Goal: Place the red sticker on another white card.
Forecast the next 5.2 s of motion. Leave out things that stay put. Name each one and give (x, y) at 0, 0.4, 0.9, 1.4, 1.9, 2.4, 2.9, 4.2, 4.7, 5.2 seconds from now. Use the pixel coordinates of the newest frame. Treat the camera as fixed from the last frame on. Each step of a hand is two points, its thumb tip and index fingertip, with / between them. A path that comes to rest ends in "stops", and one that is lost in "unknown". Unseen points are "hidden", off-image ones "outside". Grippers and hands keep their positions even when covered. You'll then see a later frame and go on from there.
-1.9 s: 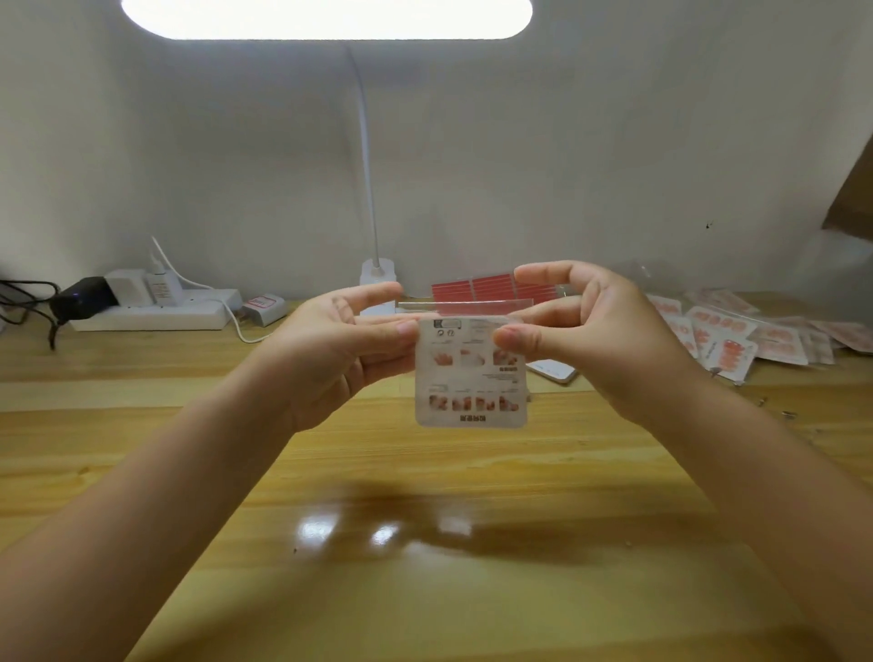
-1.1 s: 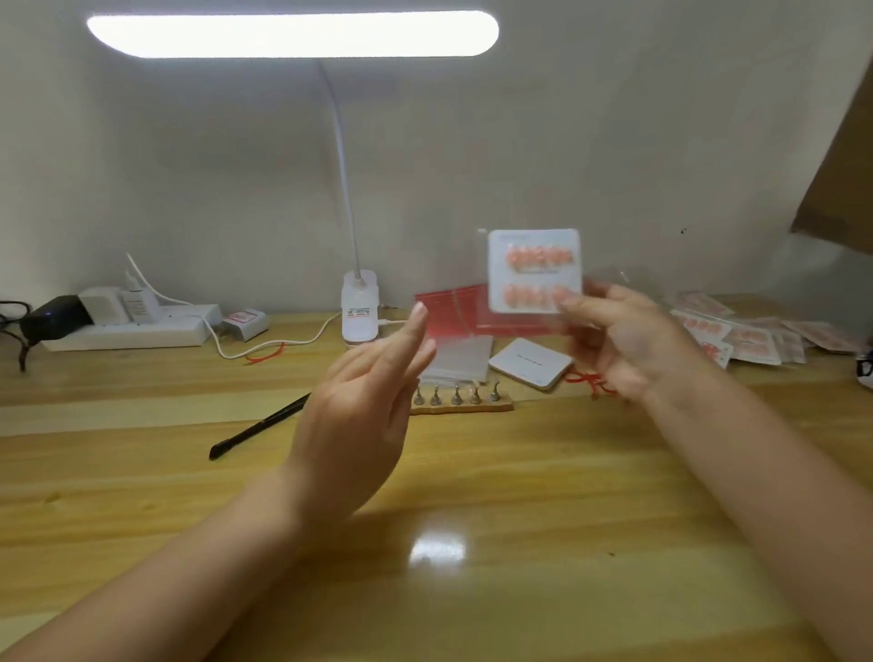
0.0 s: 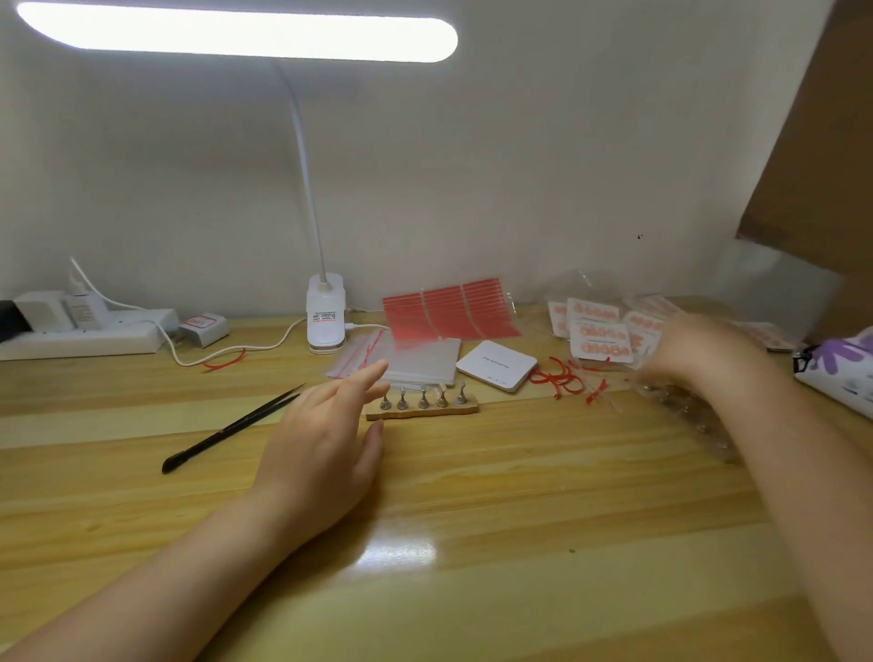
press-on nail card in clear bag: (655, 366) (692, 386) (657, 377) (647, 319) (634, 337) stops
wooden nail stand with empty pegs: (423, 407) (423, 407) (423, 407) (423, 407) (425, 411) (458, 434) (650, 437) (671, 417) stops
white Handmade Nail card: (496, 363) (496, 363) (496, 363) (496, 363) (496, 363) (496, 363) (496, 363) (496, 363) (496, 363) (474, 359)
left hand: (373, 431)/(382, 364) (377, 428)/(382, 366) (377, 432)/(382, 371) (376, 432)/(380, 373) (381, 429)/(360, 357) (379, 420)/(365, 357) (377, 423)/(366, 362) (373, 421)/(362, 363) (370, 413)/(358, 359) (372, 413)/(360, 359)
right hand: (641, 380)/(656, 357) (683, 356)/(722, 337) (669, 388)/(671, 379) (659, 281)/(663, 308) (471, 421)/(483, 384) (496, 450)/(515, 439) (675, 474)/(714, 475) (433, 391)/(452, 402) (409, 381)/(416, 362) (484, 375)/(505, 385)

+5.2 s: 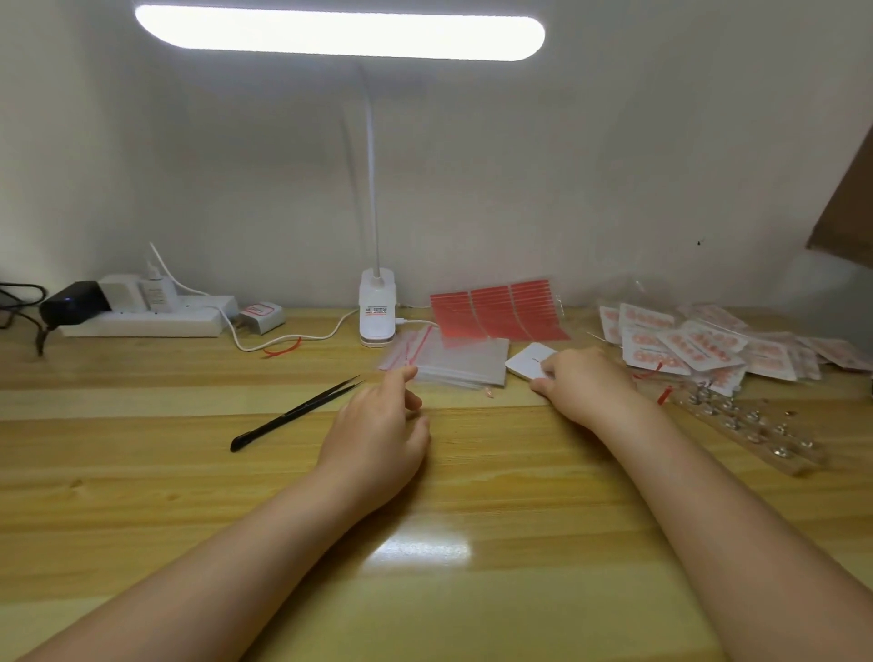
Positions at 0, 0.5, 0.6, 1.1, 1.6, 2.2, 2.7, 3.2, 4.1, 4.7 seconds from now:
white Handmade Nail card: (537, 360) (454, 322) (430, 313) (431, 321) (430, 333) (338, 415) (196, 429) (175, 419) (217, 431) (234, 428)
left hand: (427, 408)/(416, 354) (399, 325)/(395, 325) (393, 335)/(364, 308) (391, 306)/(348, 249) (417, 347)/(378, 292) (185, 331)/(180, 317) outside outside outside outside
right hand: (535, 377)/(556, 389) (483, 337)/(472, 317) (457, 347)/(456, 325) (457, 320)/(450, 299) (439, 340)/(439, 328) (365, 403)/(380, 372) (249, 424)/(263, 388) (238, 431)/(260, 384) (253, 427)/(266, 388) (260, 420)/(275, 383)

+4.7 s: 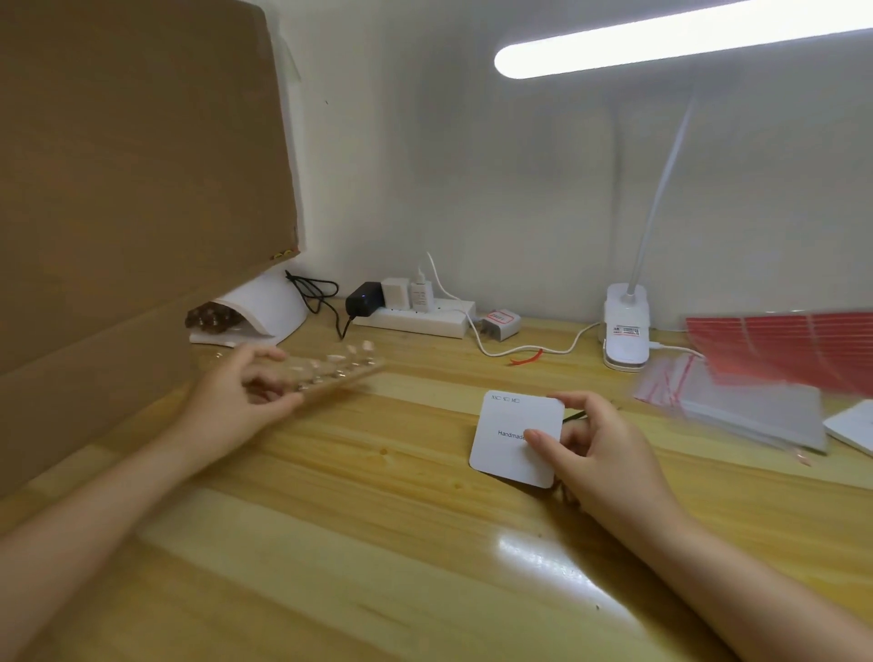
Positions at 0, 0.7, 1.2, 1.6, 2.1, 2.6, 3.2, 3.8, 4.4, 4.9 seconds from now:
white Handmade Nail card: (517, 437) (577, 396) (792, 459) (741, 545) (750, 557) stops
wooden nail stand with pink nails: (325, 377) (465, 400) (649, 376) (749, 462) (771, 478) (774, 485) (833, 497) stops
pink press-on nail: hidden (504, 384) (675, 344) (767, 437) (784, 447) (804, 466) (752, 464) (749, 472) (745, 470) (703, 428)
left hand: (301, 404)/(291, 361) (418, 396)/(422, 350) (569, 375)/(555, 329) (642, 434)/(630, 384) (662, 446)/(643, 393) (686, 460)/(668, 393) (779, 496)/(737, 396) (760, 477)/(753, 411) (728, 459)/(736, 400) (699, 419)/(679, 377)
right hand: (528, 431)/(541, 396) (593, 393)/(612, 358) (803, 444)/(824, 401) (749, 531)/(758, 501) (799, 474)/(807, 470) (801, 472)/(790, 470) (759, 483)/(748, 470) (755, 488)/(746, 473) (753, 488)/(747, 475) (758, 488)/(759, 490)

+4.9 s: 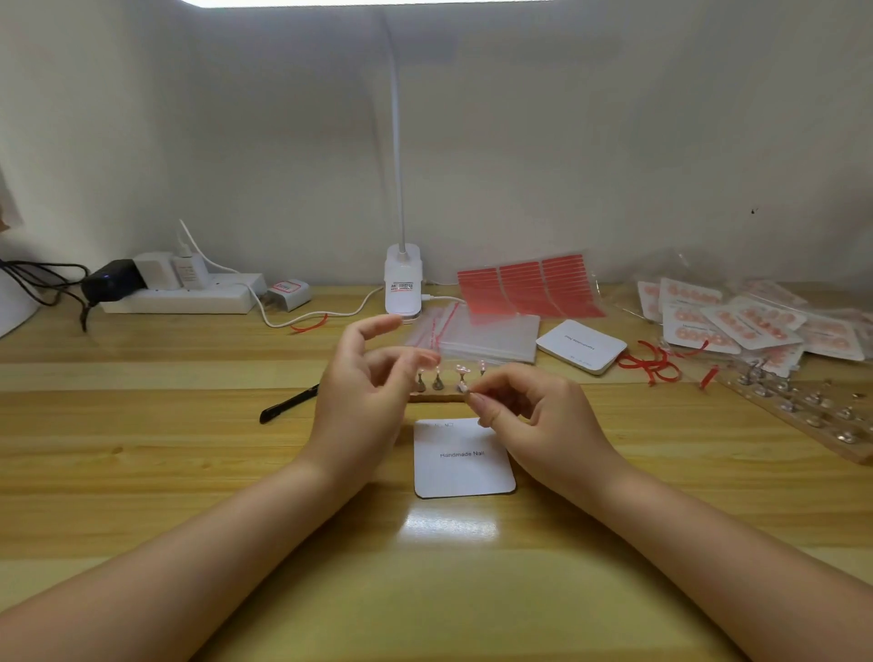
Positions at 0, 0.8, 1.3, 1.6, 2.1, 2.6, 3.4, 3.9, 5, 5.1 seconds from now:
white Handmade Nail card: (462, 456) (462, 456) (462, 456) (462, 456) (462, 456) (462, 456) (468, 451) (469, 435) stops
pink press-on nail: (428, 359) (428, 370) (445, 393) (455, 393) (460, 394) hidden hidden hidden hidden hidden
left hand: (423, 352)/(405, 317) (440, 370)/(420, 330) (461, 401)/(443, 341) (464, 389)/(441, 334) (467, 410)/(453, 345) (441, 386)/(428, 331) (438, 387)/(420, 329) (426, 367)/(397, 315) (415, 397)/(392, 324) (420, 402)/(393, 327)
right hand: (470, 400)/(466, 401) (496, 381)/(497, 383) (458, 422)/(446, 392) (459, 408)/(452, 397) (468, 393)/(456, 409) (458, 423)/(491, 413) (471, 496)/(469, 410) (468, 488)/(488, 396) (519, 364)/(550, 395) (537, 347)/(567, 375)

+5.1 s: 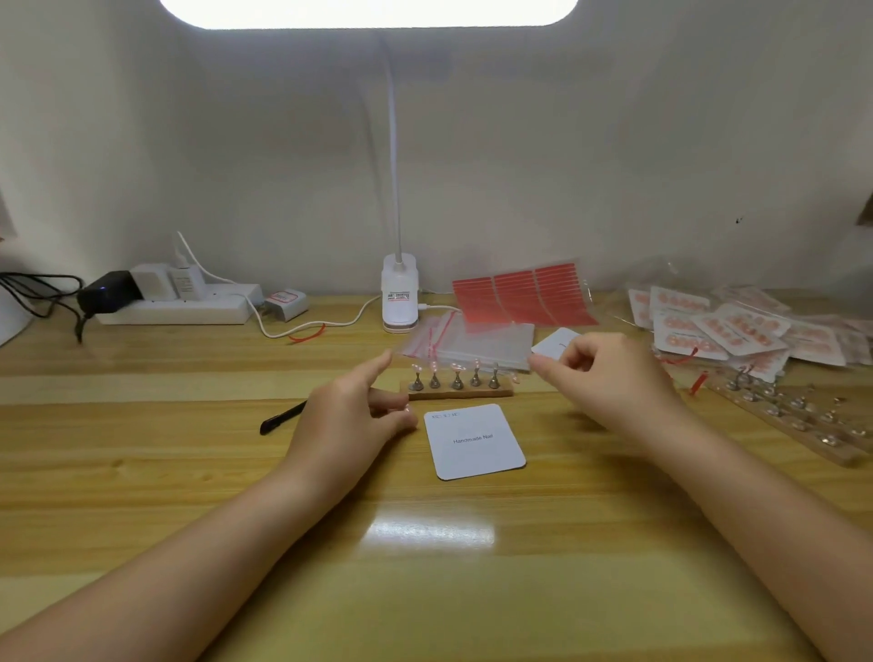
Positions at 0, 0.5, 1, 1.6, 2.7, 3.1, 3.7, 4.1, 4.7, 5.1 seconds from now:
sheet of red sticker strips: (520, 296) (520, 296) (514, 294) (511, 246) (420, 314) (421, 307) (437, 322) (447, 327) (349, 484) (401, 427)
left hand: (418, 410)/(391, 337) (398, 394)/(396, 362) (393, 385)/(392, 361) (386, 374)/(390, 350) (364, 332)/(389, 322) (353, 325)/(380, 316) (359, 330)/(382, 321) (362, 319)/(388, 319) (424, 340)/(450, 285) (352, 300)/(334, 250)
right hand: (532, 355)/(562, 383) (572, 310)/(599, 312) (537, 327)/(561, 315) (555, 253)/(545, 269) (528, 311)/(519, 295) (531, 316)/(532, 301) (528, 320)/(511, 308) (515, 324)/(511, 305) (426, 409)/(415, 373) (477, 337)/(485, 324)

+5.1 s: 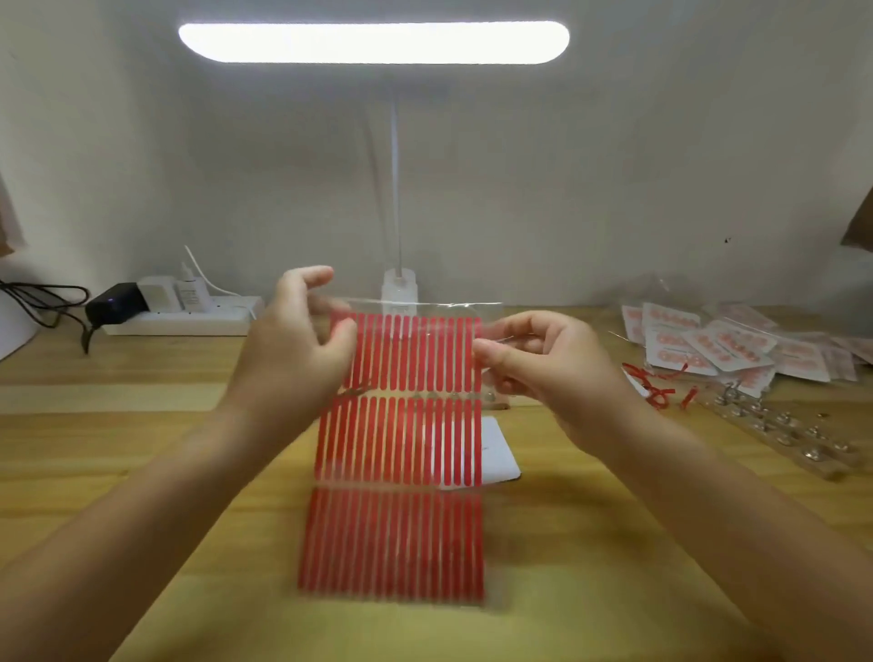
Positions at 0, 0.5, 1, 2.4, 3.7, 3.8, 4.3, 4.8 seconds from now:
sheet of red sticker strips: (401, 440) (396, 494) (425, 520) (454, 487) (459, 474) (456, 474) (470, 469) (431, 397)
left hand: (355, 316)/(338, 268) (426, 353)/(424, 330) (396, 310)/(406, 315) (373, 334)/(374, 345) (397, 367)/(397, 364) (391, 369)/(389, 365) (384, 365)/(384, 368) (336, 301)/(354, 320)
right hand: (474, 353)/(481, 340) (439, 373)/(421, 352) (420, 388)/(417, 385) (450, 373)/(449, 383) (461, 453)/(446, 404) (471, 456)/(451, 419) (486, 442)/(456, 385) (497, 424)/(476, 389)

